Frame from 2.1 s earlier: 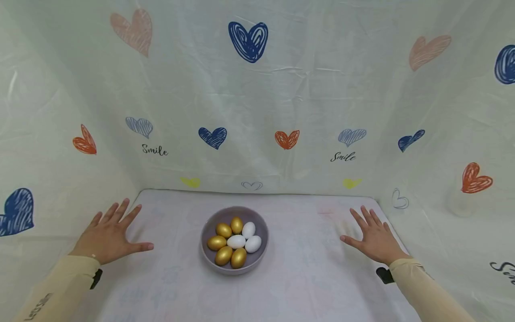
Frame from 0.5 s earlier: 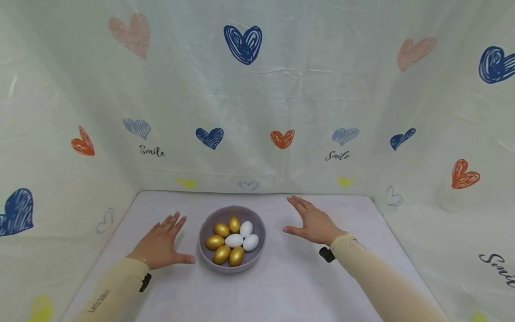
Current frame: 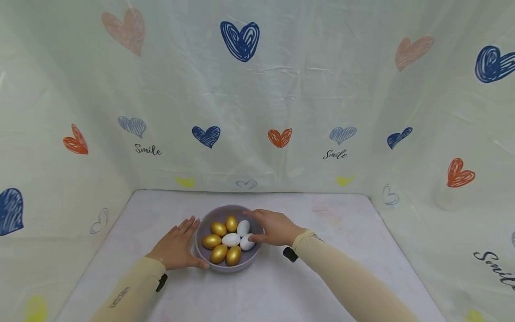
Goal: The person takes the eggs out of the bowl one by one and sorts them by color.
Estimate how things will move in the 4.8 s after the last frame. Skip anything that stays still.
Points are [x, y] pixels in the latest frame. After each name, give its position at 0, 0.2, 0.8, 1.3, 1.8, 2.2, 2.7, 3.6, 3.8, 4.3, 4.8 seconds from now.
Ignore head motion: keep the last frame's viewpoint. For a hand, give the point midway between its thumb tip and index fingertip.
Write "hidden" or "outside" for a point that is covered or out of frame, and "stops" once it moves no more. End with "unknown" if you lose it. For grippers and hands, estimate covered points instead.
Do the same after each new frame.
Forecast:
golden egg: [233, 256] [233, 256] [232, 257] [230, 258] [232, 257] [228, 243] [269, 206] [284, 219] stops
right hand: [243, 228] [233, 236] [229, 255] [226, 261] [227, 262] [221, 247] [264, 206] [279, 220] stops

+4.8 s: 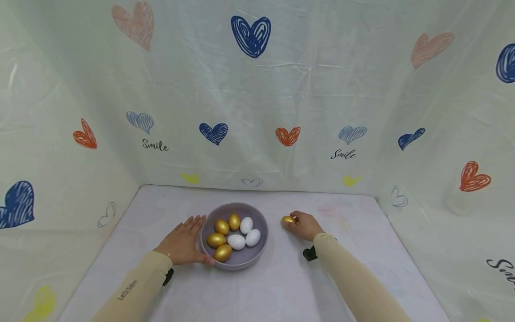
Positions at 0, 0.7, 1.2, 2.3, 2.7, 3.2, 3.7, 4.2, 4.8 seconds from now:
golden egg: [223, 253] [223, 253] [223, 253] [223, 255] [223, 255] [227, 246] [256, 215] [301, 206] [305, 220]
right hand: [286, 222] [280, 207] [233, 231] [218, 256] [217, 257] [222, 250] [253, 217] [298, 207] [304, 221]

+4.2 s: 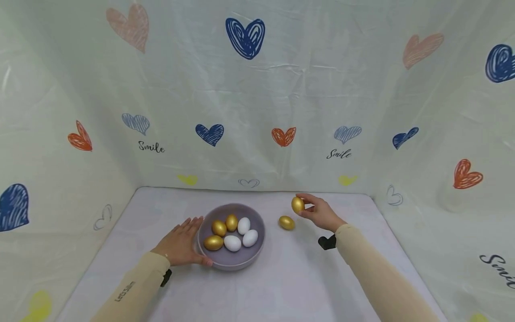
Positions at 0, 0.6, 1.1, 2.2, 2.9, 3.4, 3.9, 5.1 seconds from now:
golden egg: [298, 206] [302, 219] [301, 221] [306, 221] [308, 221] stops
right hand: [295, 206] [301, 221] [299, 222] [307, 224] [308, 224] [313, 222] [305, 206] [224, 222]

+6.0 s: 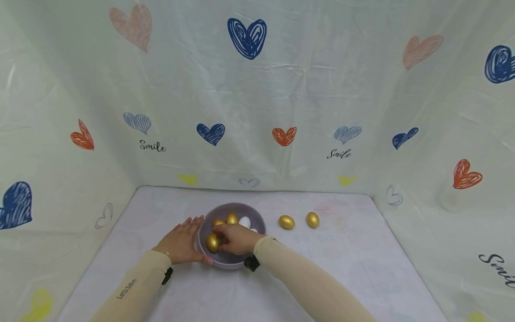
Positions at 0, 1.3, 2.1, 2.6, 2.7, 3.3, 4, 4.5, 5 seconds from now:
golden egg: [213, 242] [215, 249] [253, 214] [291, 210] [296, 211] [324, 212] [326, 219] stops
right hand: [212, 242] [211, 251] [250, 216] [290, 213] [295, 213] [323, 213] [327, 221] stops

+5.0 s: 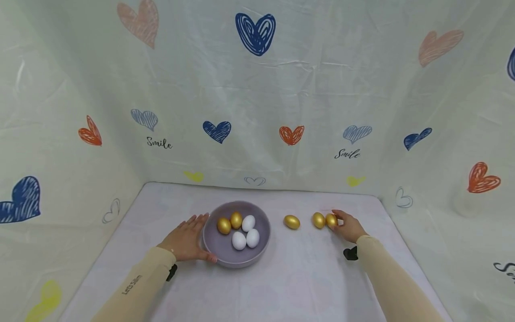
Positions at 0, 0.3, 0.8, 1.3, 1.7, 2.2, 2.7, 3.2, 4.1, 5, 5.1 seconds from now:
golden egg: [224, 225] [224, 225] [224, 225] [224, 225] [224, 225] [224, 225] [224, 225] [224, 225] [223, 248] [224, 232] [227, 229]
right hand: [332, 221] [334, 223] [338, 223] [338, 211] [318, 201] [276, 196] [238, 207] [222, 225] [221, 249] [219, 235] [222, 232]

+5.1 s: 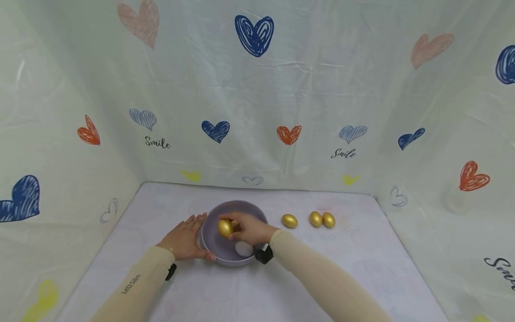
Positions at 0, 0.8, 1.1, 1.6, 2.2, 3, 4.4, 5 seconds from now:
golden egg: [225, 227] [293, 204] [323, 202] [340, 210] [344, 217] [340, 219] stops
right hand: [221, 230] [290, 204] [320, 203] [341, 211] [344, 220] [341, 221] [337, 207] [280, 199]

